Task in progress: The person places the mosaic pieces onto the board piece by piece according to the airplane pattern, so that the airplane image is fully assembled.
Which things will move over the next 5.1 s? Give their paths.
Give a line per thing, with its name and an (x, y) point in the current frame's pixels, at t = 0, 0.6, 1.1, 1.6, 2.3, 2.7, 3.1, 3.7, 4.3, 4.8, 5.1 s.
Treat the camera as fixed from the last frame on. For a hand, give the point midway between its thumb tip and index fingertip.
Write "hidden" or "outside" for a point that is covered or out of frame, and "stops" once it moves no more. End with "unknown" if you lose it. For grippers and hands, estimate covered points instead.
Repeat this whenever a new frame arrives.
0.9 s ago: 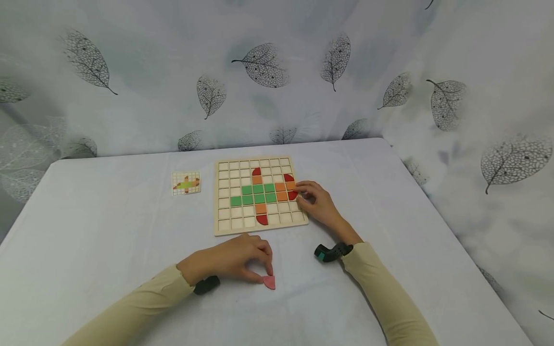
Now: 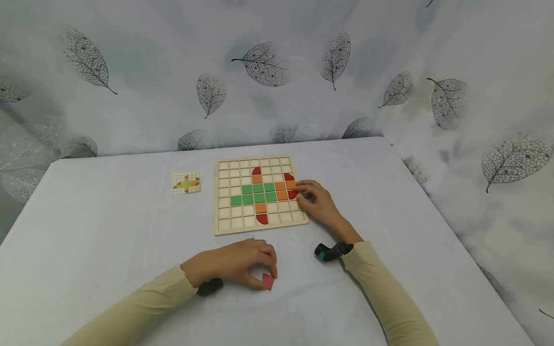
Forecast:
red quarter-circle mosaic piece: (267, 281) (264, 268) (257, 256) (247, 239) (227, 219) (222, 207) (223, 204) stops
left hand: (272, 284) (268, 271) (260, 259) (250, 242) (230, 219) (225, 209) (226, 205) (231, 206) (226, 205) stops

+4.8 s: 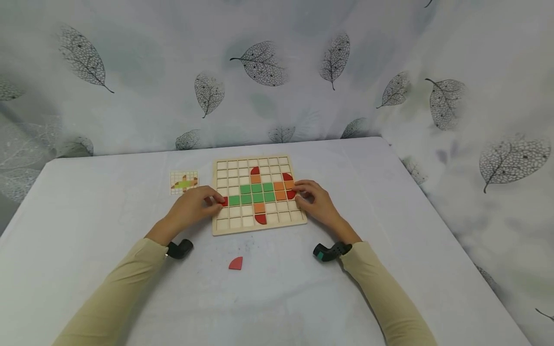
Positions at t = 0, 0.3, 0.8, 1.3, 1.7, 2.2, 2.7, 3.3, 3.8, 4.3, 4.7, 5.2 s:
red quarter-circle mosaic piece: (236, 264) (236, 264) (236, 264) (236, 264) (236, 264) (236, 264) (239, 265) (239, 264) (239, 254) (235, 235) (233, 218) (228, 201)
left hand: (223, 206) (222, 207) (223, 214) (229, 226) (239, 245) (242, 265) (244, 267) (243, 267) (242, 256) (238, 237) (236, 221) (233, 204)

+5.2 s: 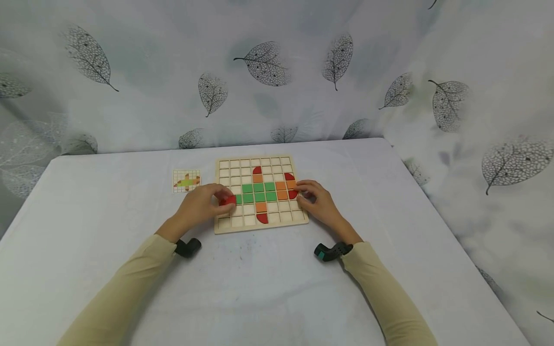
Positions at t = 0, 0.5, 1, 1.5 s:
red quarter-circle mosaic piece: (230, 200) (231, 194) (234, 189) (237, 190)
left hand: (235, 203) (236, 195) stops

